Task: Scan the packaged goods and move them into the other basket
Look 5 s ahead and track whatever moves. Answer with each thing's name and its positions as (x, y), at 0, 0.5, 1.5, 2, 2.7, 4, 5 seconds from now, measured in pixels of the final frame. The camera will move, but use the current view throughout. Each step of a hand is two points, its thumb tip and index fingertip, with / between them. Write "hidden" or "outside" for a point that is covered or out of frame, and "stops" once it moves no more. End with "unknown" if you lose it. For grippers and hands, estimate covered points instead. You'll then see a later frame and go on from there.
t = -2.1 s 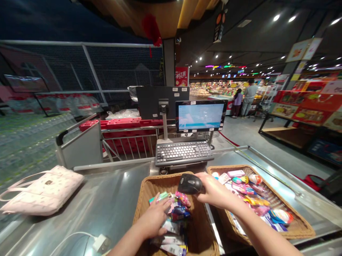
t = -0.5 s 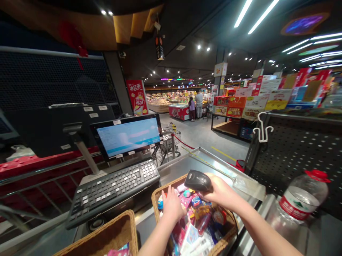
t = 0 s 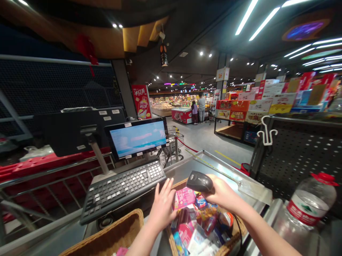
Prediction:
black handheld barcode scanner: (200, 183) (189, 179) (164, 193) (157, 199) (141, 208) (154, 217) (218, 183)
flat bright pink candy packet: (185, 197) (160, 191) (126, 198) (115, 205) (93, 228) outside hidden
left hand: (175, 207)/(177, 193) (149, 201)/(152, 186) (116, 210)/(119, 193) (105, 219)/(108, 201) (79, 248)/(87, 224) outside/(126, 243) (210, 222)/(202, 212)
right hand: (207, 193)/(199, 187) (193, 192)/(187, 180) (169, 205)/(162, 191) (165, 212)/(155, 195) (148, 220)/(139, 207) (160, 233)/(154, 224) (222, 196)/(216, 185)

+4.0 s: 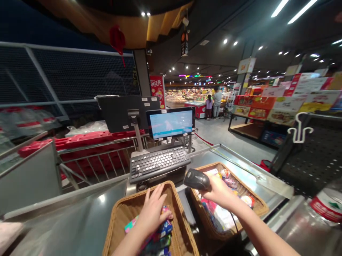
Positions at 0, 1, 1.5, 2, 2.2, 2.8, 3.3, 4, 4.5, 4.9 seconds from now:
black handheld barcode scanner: (197, 180) (248, 165) (244, 163) (243, 162) (243, 162) (237, 161) (230, 164) (212, 171) (203, 175) (191, 181)
flat bright pink candy packet: (162, 215) hidden hidden hidden hidden hidden hidden hidden (147, 234) (147, 234)
yellow-orange snack packet: hidden (231, 191) (230, 192) (230, 185) (229, 182) (220, 169) (210, 160) (192, 159) (180, 162) (166, 170)
left hand: (169, 213)/(169, 198) (233, 198)/(224, 191) (231, 202)/(224, 193) unknown
right hand: (204, 191)/(197, 184) (252, 175)/(247, 166) (248, 173)/(243, 164) (248, 171)/(244, 165) (247, 171)/(242, 163) (242, 171)/(237, 165) (237, 174)/(228, 163) (221, 180)/(211, 173) (213, 185)/(201, 174) (201, 191)/(190, 181)

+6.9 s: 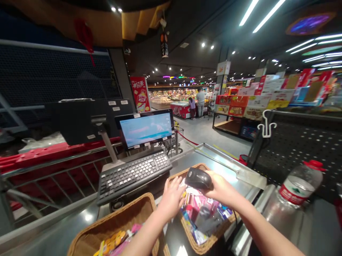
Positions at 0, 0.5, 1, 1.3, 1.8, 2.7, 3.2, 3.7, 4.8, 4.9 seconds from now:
black handheld barcode scanner: (199, 178) (214, 171) (214, 169) (210, 169) (204, 167) (187, 168) (173, 176) (164, 187) (140, 212) (140, 215)
pink candy tube with green end: hidden hidden (208, 186) (196, 182) (181, 174) (156, 167) (141, 175) (131, 184) (120, 246) (120, 254)
left hand: (183, 200)/(188, 187) (219, 213)/(218, 197) (201, 187)/(207, 178) (189, 182)/(191, 183) (172, 177)/(172, 179) (146, 173)/(146, 175) (130, 183)/(132, 183) (116, 195)/(119, 193) outside outside
right hand: (206, 190)/(199, 185) (221, 182)/(214, 175) (218, 179)/(213, 172) (216, 178)/(209, 171) (210, 177)/(203, 169) (192, 178)/(186, 168) (179, 186)/(172, 177) (171, 198)/(165, 191) (148, 225)/(142, 220) (148, 228)/(142, 224)

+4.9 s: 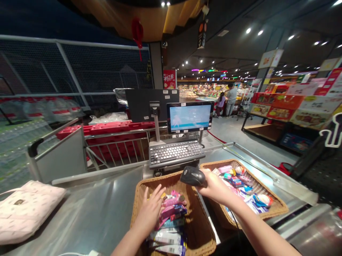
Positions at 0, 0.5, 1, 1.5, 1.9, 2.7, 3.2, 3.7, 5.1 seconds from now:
black handheld barcode scanner: (193, 177) (197, 187) (225, 172) (250, 163) (251, 160) (247, 156) (239, 158) (235, 160) (199, 175)
long pale pink snack packet: hidden hidden hidden hidden (225, 167) (216, 152) (210, 148) (205, 150) (168, 187)
left hand: (164, 206)/(165, 203) (168, 229)/(172, 226) (195, 194)/(195, 187) (228, 177)/(232, 178) (222, 182)/(224, 179) (208, 148)/(207, 154) (201, 143)/(201, 149) (196, 145)/(195, 151) (157, 183)/(159, 187)
right hand: (201, 187)/(197, 183) (206, 197)/(201, 194) (234, 183)/(229, 180) (257, 173)/(253, 169) (258, 170)/(254, 166) (252, 165)/(245, 156) (247, 167)/(237, 158) (244, 169)/(234, 159) (208, 184)/(200, 181)

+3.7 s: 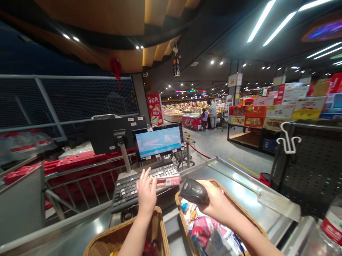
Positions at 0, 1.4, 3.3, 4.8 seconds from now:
black handheld barcode scanner: (194, 192) (154, 222) (222, 189) (202, 184)
long pale pink snack packet: (167, 182) (127, 243) hidden hidden
white sachet with red edge: hidden hidden (218, 220) (170, 186)
left hand: (156, 178)/(158, 185) (106, 242)/(111, 248) (218, 227)/(223, 223) (162, 179)/(162, 185)
right hand: (203, 203)/(193, 191) (163, 234)/(154, 231) (228, 202)/(219, 189) (208, 196)/(199, 184)

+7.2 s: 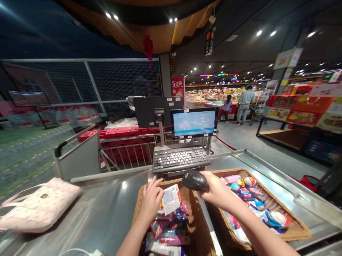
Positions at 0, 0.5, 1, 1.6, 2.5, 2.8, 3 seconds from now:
black handheld barcode scanner: (195, 181) (183, 195) (193, 197) (249, 181) (259, 177) stops
white sachet with red edge: (171, 198) (166, 238) (168, 245) hidden hidden hidden hidden
small blue candy tube: hidden hidden hidden hidden (235, 194) (231, 190) (230, 183)
left hand: (162, 191)/(163, 197) (162, 220)/(162, 227) (162, 229)/(165, 227) (224, 202)/(225, 197) (230, 188)/(235, 190) (225, 189)/(228, 183) (224, 183)/(226, 180)
right hand: (203, 191)/(194, 183) (191, 207)/(184, 200) (202, 210)/(194, 202) (257, 194)/(248, 184) (265, 188)/(257, 178) (264, 188)/(255, 176) (264, 187)/(255, 173)

